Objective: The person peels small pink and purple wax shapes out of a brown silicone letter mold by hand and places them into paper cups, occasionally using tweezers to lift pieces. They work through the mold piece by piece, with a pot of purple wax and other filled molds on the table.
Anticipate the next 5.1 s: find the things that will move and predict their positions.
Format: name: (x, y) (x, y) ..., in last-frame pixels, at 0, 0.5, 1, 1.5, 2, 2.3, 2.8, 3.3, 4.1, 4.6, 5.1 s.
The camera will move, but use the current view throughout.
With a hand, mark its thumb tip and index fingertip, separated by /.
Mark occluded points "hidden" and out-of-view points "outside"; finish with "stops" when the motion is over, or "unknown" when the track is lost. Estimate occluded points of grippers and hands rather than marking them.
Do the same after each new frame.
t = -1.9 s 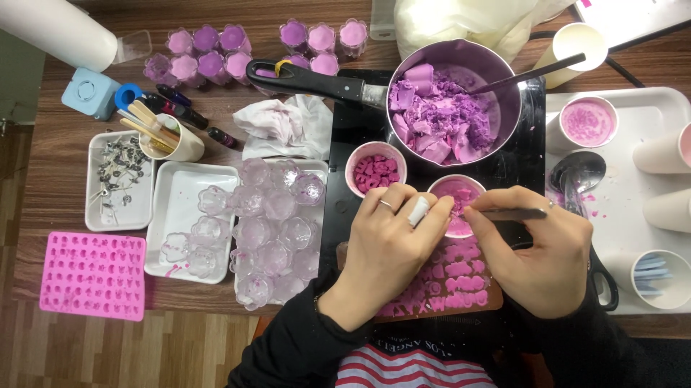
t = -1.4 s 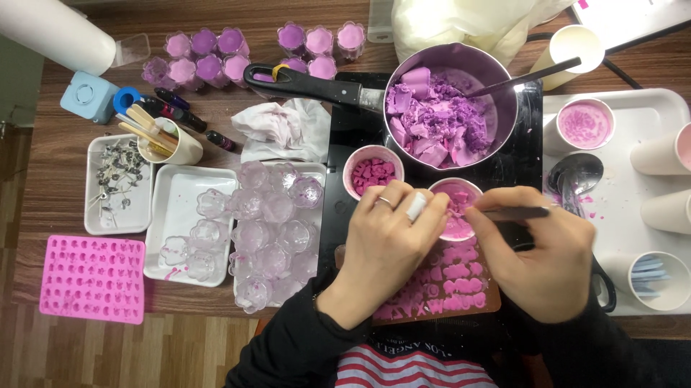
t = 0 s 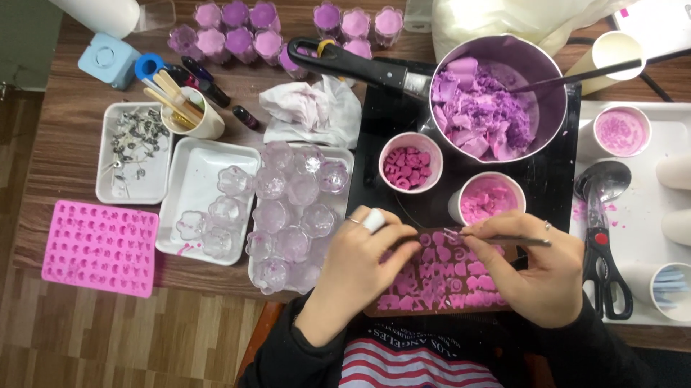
metal tweezers: (505, 238) (485, 278) (459, 270) (448, 271) (446, 270) (442, 271) (445, 278) (454, 277) (452, 283) stops
left hand: (416, 248)/(411, 235) (422, 261)/(416, 227) (422, 251)/(422, 219) (418, 252)/(408, 213) (418, 252)/(406, 222) (419, 249)/(409, 217) (420, 250)/(409, 215) (422, 243)/(408, 205) (419, 239)/(404, 205) stops
right hand: (469, 241)/(477, 228) (457, 272)/(458, 258) (461, 267)/(446, 250) (441, 261)/(433, 237) (438, 262)/(432, 239) (436, 263)/(432, 236) (433, 262)/(432, 234) (434, 256)/(436, 236) (431, 262)/(433, 239) stops

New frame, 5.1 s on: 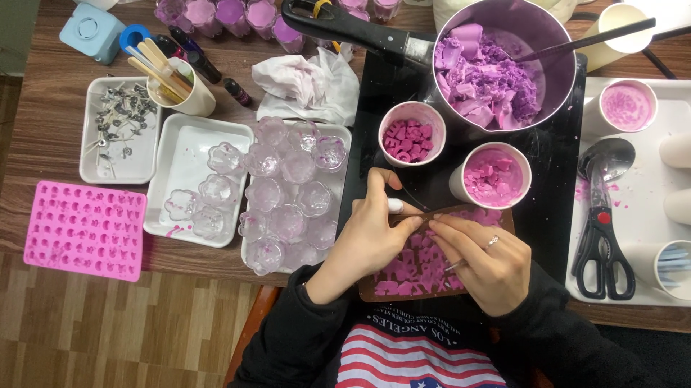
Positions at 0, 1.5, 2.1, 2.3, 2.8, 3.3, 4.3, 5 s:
metal tweezers: (453, 266) hidden (556, 188) (559, 187) (559, 185) (562, 186) (530, 219) (480, 245)
paper cup of dark pink wax letters: (411, 135) (411, 135) (411, 135) (411, 135) (411, 135) (412, 134) (417, 174) (416, 162)
small pink wax letter: hidden (461, 223) (496, 161) (498, 161) (497, 166) hidden hidden hidden
left hand: (418, 218)/(396, 187) (451, 234)/(458, 200) (493, 169)/(496, 146) (495, 170)/(494, 148) (492, 168)/(499, 154) (412, 170)/(412, 155) (398, 211)/(391, 198) (437, 246)/(437, 203)
right hand: (434, 240)/(435, 222) (465, 232)/(457, 212) (510, 178)/(502, 153) (512, 180)/(501, 159) (505, 180)/(501, 159) (500, 183)/(500, 162) (476, 207)/(478, 183) (460, 241)/(456, 211)

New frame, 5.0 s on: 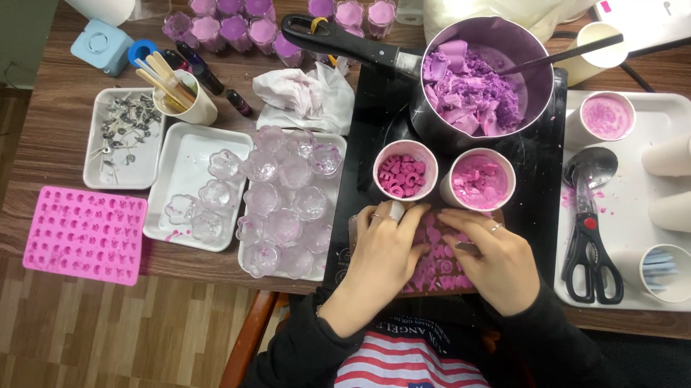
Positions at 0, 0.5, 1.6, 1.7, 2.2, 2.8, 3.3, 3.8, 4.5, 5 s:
metal tweezers: (466, 247) (462, 250) (455, 265) (455, 265) (454, 268) (451, 275) (457, 271) (524, 254) (535, 248) (582, 201)
curved pink wax letter: hidden hidden hidden hidden hidden hidden (428, 240) (459, 235) (465, 245) (471, 199)
left hand: (426, 247)/(426, 205) (427, 240)/(429, 202) (419, 238)/(411, 214) (419, 237)/(411, 213) (422, 237)/(408, 208) (422, 234)/(403, 214) (418, 227)/(416, 216) (443, 240)/(443, 223) (459, 263)/(467, 235) (471, 213)/(465, 185)
right hand: (448, 243)/(443, 213) (445, 244)/(437, 219) (434, 248)/(433, 228) (433, 247)/(433, 228) (434, 249)/(436, 232) (432, 248)/(435, 230) (434, 252)/(439, 236) (471, 245)/(470, 231) (475, 248)/(468, 231) (632, 181)/(537, 193)

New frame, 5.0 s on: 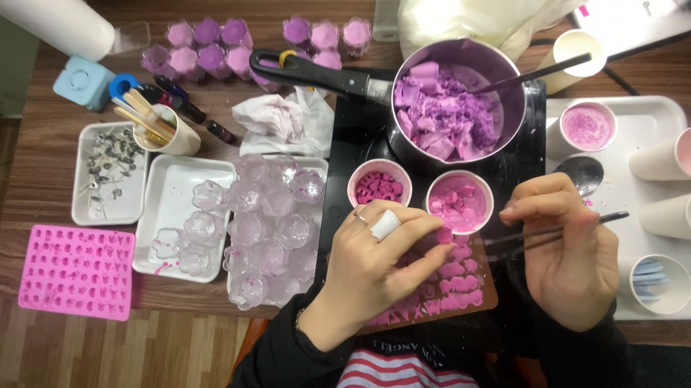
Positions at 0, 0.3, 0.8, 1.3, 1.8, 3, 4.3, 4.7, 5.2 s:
metal tweezers: (556, 230) (534, 214) (522, 217) (524, 215) (525, 217) (529, 215) (525, 215) (524, 219) (520, 213)
curved pink wax letter: (444, 235) (452, 219) (455, 215) (457, 213) (462, 213) (457, 207) (458, 211) (456, 211) (451, 208)
left hand: (446, 249)/(436, 223) (448, 232)/(444, 209) (451, 227)/(448, 202) (451, 225)/(457, 199) (452, 224)/(461, 197) (453, 219)/(453, 193) (451, 222)/(458, 195) (454, 223)/(454, 197) (458, 221)/(443, 197)
right hand: (600, 212)/(513, 220) (568, 203)/(514, 207) (504, 214)/(500, 204) (505, 210)/(503, 199) (503, 211)/(501, 198) (510, 209)/(509, 194) (500, 207)/(503, 194) (492, 210)/(493, 197) (498, 205)/(499, 192)

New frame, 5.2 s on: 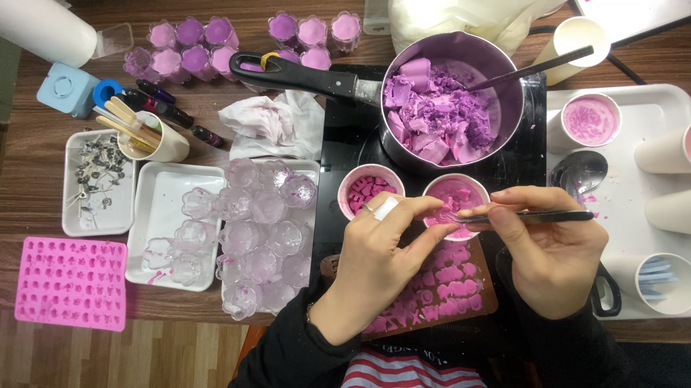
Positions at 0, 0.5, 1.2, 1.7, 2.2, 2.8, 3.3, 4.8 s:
metal tweezers: (520, 218) (519, 218) (524, 220) (523, 217) (530, 218) (520, 208) (518, 207) (530, 208)
right hand: (496, 210)/(498, 194) (496, 209)/(496, 196) (496, 212)/(499, 197) (498, 209)/(499, 192) (506, 207)/(508, 195) (509, 201)/(504, 193) (509, 199)/(504, 190) (516, 198)/(511, 192)

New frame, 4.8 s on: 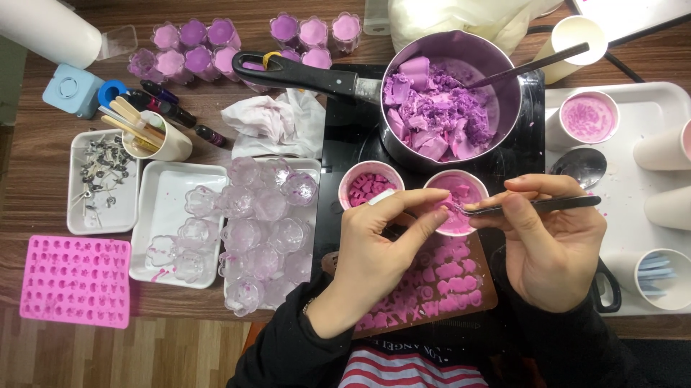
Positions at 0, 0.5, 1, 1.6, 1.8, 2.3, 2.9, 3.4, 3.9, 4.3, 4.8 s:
metal tweezers: (529, 206) (535, 205) (528, 207) (537, 219) (510, 249) (429, 261) (427, 261) (492, 253) (521, 232) (529, 235) (526, 224)
brown silicone letter mold: (411, 285) (411, 285) (411, 285) (411, 285) (411, 285) (397, 280) (395, 280) (398, 282) (408, 282) stops
left hand: (442, 218)/(447, 194) (448, 228)/(447, 201) (447, 224)/(443, 199) (414, 224)/(410, 202) (395, 260)/(388, 247) (370, 271)/(366, 253) (361, 271)/(353, 253) (373, 274)/(365, 254) (448, 269)/(456, 214) (449, 255)/(447, 207) (446, 247)/(462, 200)
right hand: (514, 196)/(510, 190) (522, 194)/(518, 186) (511, 196)/(508, 191) (512, 207)/(511, 201) (466, 244)/(468, 235) (402, 267)/(403, 254) (406, 262)/(406, 249) (455, 244)/(459, 237) (477, 220)/(491, 208) (485, 222)/(497, 208) (486, 220)/(495, 201)

